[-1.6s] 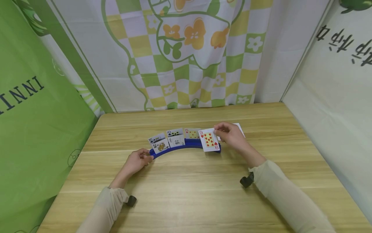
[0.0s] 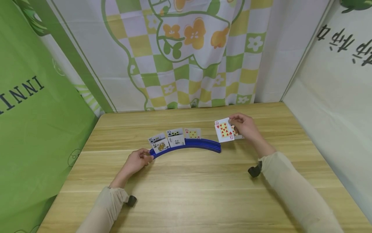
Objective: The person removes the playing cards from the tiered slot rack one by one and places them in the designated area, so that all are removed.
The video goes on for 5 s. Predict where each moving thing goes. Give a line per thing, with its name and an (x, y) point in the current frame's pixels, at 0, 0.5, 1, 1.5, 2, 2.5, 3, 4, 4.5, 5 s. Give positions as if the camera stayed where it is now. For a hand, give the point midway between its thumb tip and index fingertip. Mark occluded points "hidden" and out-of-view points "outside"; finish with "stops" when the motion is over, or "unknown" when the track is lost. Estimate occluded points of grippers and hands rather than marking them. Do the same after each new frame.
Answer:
ten of hearts playing card: (224, 130) (228, 128) (233, 127) (237, 127) (241, 127) (243, 128) (244, 129) stops
right hand: (231, 120) (234, 119) (239, 117) (244, 117) (247, 117) (249, 118) (250, 120) (246, 119) (242, 120) (239, 120)

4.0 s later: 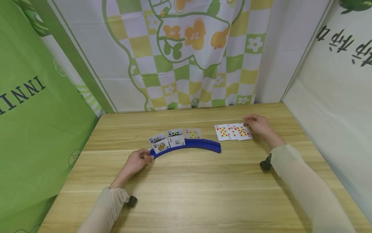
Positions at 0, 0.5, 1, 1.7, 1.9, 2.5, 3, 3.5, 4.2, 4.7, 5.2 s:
right hand: (246, 120) (242, 120) (239, 121) (234, 121) (232, 122) (229, 125) (226, 127) (223, 128) (217, 130) (214, 131) (211, 130)

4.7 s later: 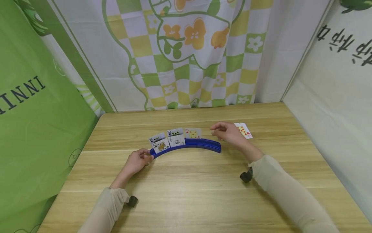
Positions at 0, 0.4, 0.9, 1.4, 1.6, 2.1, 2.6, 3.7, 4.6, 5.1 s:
five of diamonds playing card: (193, 133) (193, 133) (193, 133) (193, 133) (193, 133) (193, 134) (197, 130) (207, 130) (218, 128) (224, 127)
right hand: (214, 131) (211, 130) (207, 130) (203, 130) (202, 130) (203, 130) (205, 126) (213, 121) (225, 119) (231, 118)

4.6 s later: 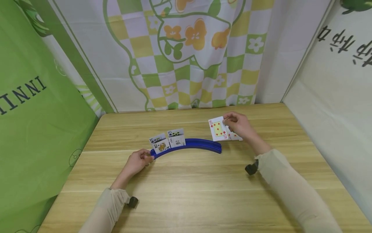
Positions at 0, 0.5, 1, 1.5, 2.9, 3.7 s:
five of diamonds playing card: (219, 129) (224, 128) (229, 127) (234, 125) (246, 127) (249, 130)
right hand: (225, 120) (231, 119) (236, 118) (241, 116) (252, 118) (255, 121)

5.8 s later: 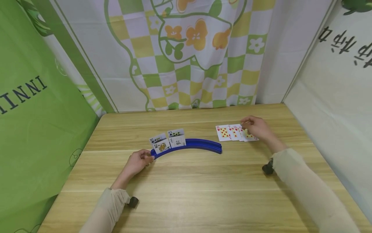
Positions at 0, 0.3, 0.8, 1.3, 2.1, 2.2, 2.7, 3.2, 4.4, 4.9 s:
right hand: (243, 123) (240, 123) (236, 124) (231, 125) (221, 128) (220, 129) (214, 132) (210, 134) (199, 137) (194, 137)

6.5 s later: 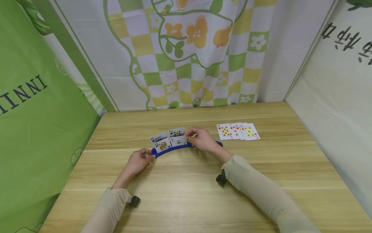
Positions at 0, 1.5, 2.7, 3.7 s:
black-and-white joker playing card: (179, 141) (192, 144) (208, 140) (222, 138)
right hand: (188, 137) (194, 134) (212, 129) (227, 126)

